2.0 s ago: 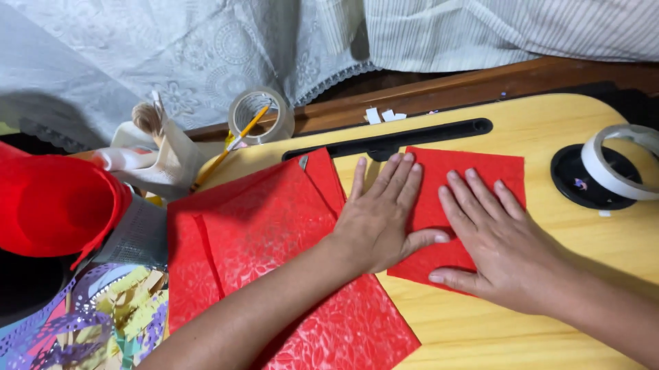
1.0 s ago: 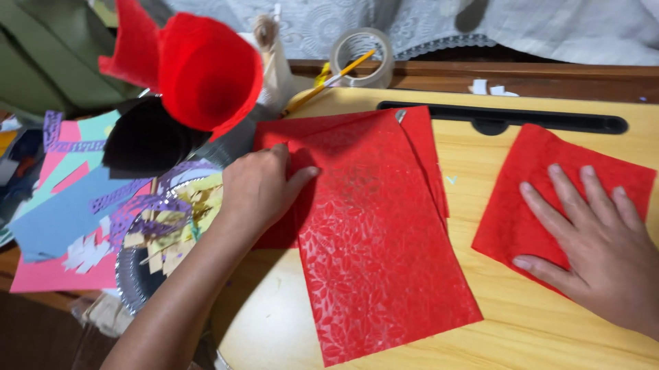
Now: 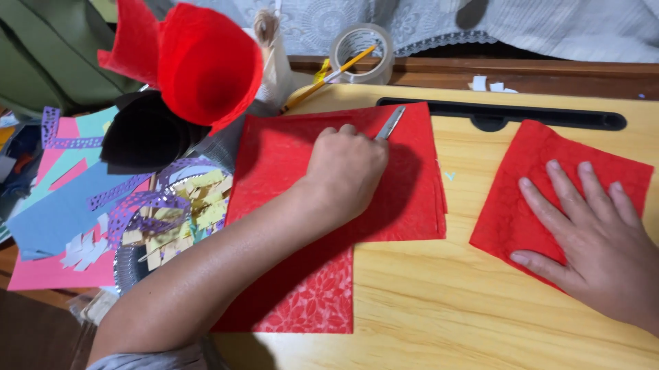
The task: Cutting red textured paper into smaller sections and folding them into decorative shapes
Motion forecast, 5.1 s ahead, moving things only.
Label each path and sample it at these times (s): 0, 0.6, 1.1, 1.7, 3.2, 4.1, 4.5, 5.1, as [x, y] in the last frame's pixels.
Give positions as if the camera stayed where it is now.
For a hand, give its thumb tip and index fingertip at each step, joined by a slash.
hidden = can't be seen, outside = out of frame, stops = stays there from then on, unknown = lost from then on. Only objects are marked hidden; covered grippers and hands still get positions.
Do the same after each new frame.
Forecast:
small folded red paper: [561, 206] [561, 206] [557, 208] [578, 166] [572, 204] [576, 166] [570, 176] [555, 203]
black-handled scissors: [379, 139] [395, 141] stops
left hand: [362, 165]/[371, 158] [526, 159]/[503, 166] [512, 183]/[503, 177] [503, 139]/[490, 136] outside outside/[646, 58] [656, 48]/[624, 56] [653, 115]/[636, 116]
right hand: [518, 261]/[525, 183] [506, 264]/[525, 183] [501, 263]/[543, 176] [611, 215]/outside [617, 262]/outside [628, 250]/outside [628, 244]/[595, 194] [591, 294]/[575, 237]

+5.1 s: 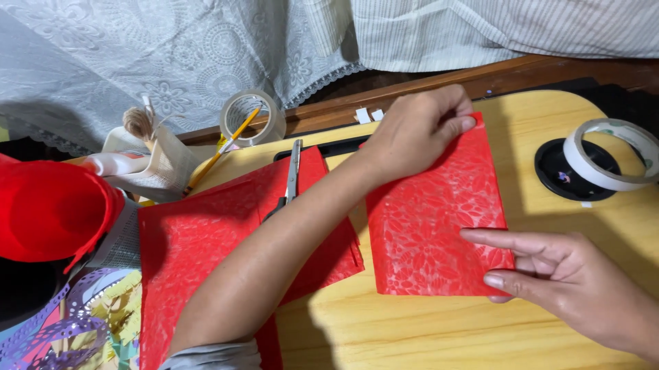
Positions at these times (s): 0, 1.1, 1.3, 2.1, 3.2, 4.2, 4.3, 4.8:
small folded red paper: [435, 211] [458, 224] stops
left hand: [471, 121]/[461, 125] [486, 154]/[485, 152] [492, 155]/[493, 153] [507, 159]/[514, 145] [455, 246]/[416, 170] [442, 250]/[415, 167] [421, 203]/[394, 154] [393, 214]/[404, 172]
right hand: [489, 282]/[464, 232] [528, 284]/[506, 225] [514, 300]/[503, 219] [488, 277]/[496, 229] [493, 279]/[454, 231] [415, 280]/[420, 183] stops

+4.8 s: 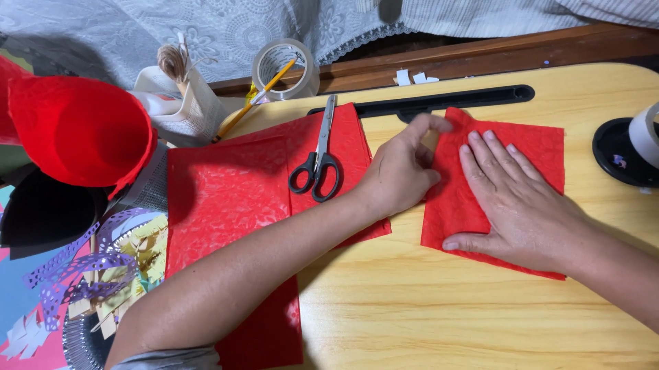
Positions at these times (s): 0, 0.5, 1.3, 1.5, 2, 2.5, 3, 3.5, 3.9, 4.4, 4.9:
small folded red paper: [496, 193] [496, 193] [500, 178] [508, 155] [518, 142] [497, 140] [484, 135] [493, 134] [497, 124] [495, 119] [496, 166]
left hand: [432, 177]/[451, 134] [438, 184]/[446, 141] [463, 186]/[484, 106] [480, 176]/[519, 75] [466, 178]/[507, 77] [437, 157]/[455, 70] [410, 147]/[432, 67] [418, 132]/[400, 40] [422, 132]/[408, 132] [419, 135]/[412, 130] [429, 164]/[426, 152]
right hand: [445, 247]/[463, 149] [446, 248]/[463, 149] [492, 173]/[552, 91] [562, 136]/[530, 99] [518, 178]/[505, 145] [534, 152]/[525, 140] [535, 157]/[584, 58] [527, 192]/[543, 101] [539, 181]/[548, 93] [538, 175]/[540, 91] [528, 218]/[538, 146]

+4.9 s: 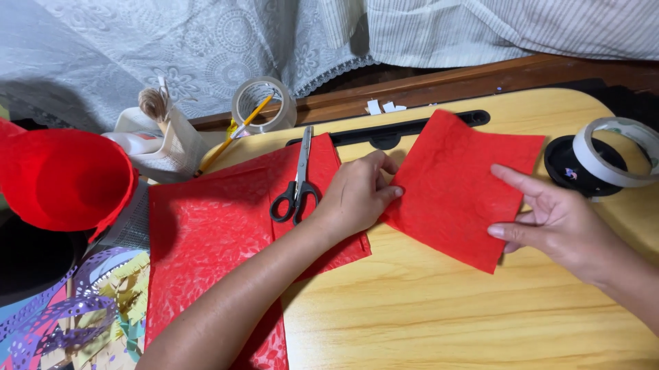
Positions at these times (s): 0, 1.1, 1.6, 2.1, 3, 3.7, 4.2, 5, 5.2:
small folded red paper: [460, 188] [462, 186] [461, 189] [464, 206] [466, 208] [463, 206] [472, 213] stops
left hand: [398, 190]/[395, 179] [470, 235]/[465, 242] [486, 251]/[474, 260] [496, 274]/[469, 291] [497, 284]/[486, 291] [498, 294]/[484, 303] [500, 212]/[513, 172] [486, 197]/[458, 138] [452, 207]/[430, 148]
right hand: [494, 236]/[495, 167] [496, 232]/[496, 173] [495, 233]/[494, 173] [533, 187]/[538, 144] [447, 231]/[445, 178] [434, 242]/[445, 174] [439, 255]/[439, 180] [430, 263]/[439, 185] [431, 264]/[437, 180]

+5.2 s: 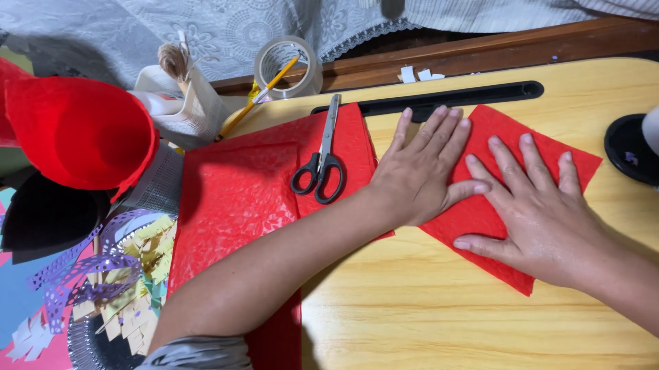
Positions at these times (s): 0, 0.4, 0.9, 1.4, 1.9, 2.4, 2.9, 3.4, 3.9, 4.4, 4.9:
black-handled scissors: [323, 153] [325, 152] [319, 156] [345, 265] [393, 260] [398, 236] [402, 231] [400, 237] [399, 231] [411, 214] [416, 224]
left hand: [488, 187]/[468, 122] [324, 180]/[310, 166] [313, 173]/[303, 167] [337, 327]/[374, 302] [377, 313]/[429, 292] [380, 292]/[432, 274] [384, 287]/[437, 267] [381, 292]/[420, 279] [378, 283]/[421, 274] [388, 260]/[435, 257] [393, 284]/[429, 270]
right hand: [456, 246]/[472, 157] [460, 245]/[472, 158] [459, 247]/[449, 171] [463, 250]/[452, 170] [463, 242]/[453, 166] [462, 246]/[482, 151] [462, 245]/[480, 152] [462, 250]/[482, 154] stops

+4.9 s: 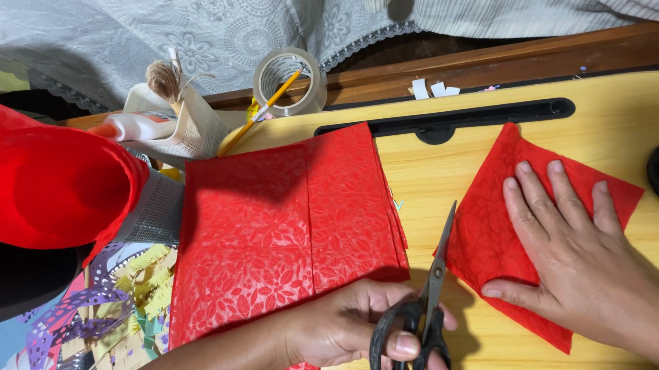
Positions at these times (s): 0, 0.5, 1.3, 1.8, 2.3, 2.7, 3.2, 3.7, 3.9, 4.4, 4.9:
black-handled scissors: [437, 275] [440, 260] [445, 252] [450, 248] [449, 241] [458, 229] [462, 221] [465, 219] [473, 212] [470, 208] [477, 197]
left hand: [412, 351]/[451, 326] [426, 308]/[466, 303] [434, 301]/[470, 291] [442, 301]/[455, 298] [450, 283]/[450, 294] [454, 270]/[469, 274] [462, 258]/[465, 264] [461, 261]/[456, 264] [474, 250]/[466, 252] [467, 246]/[469, 250] [478, 225]/[480, 235]

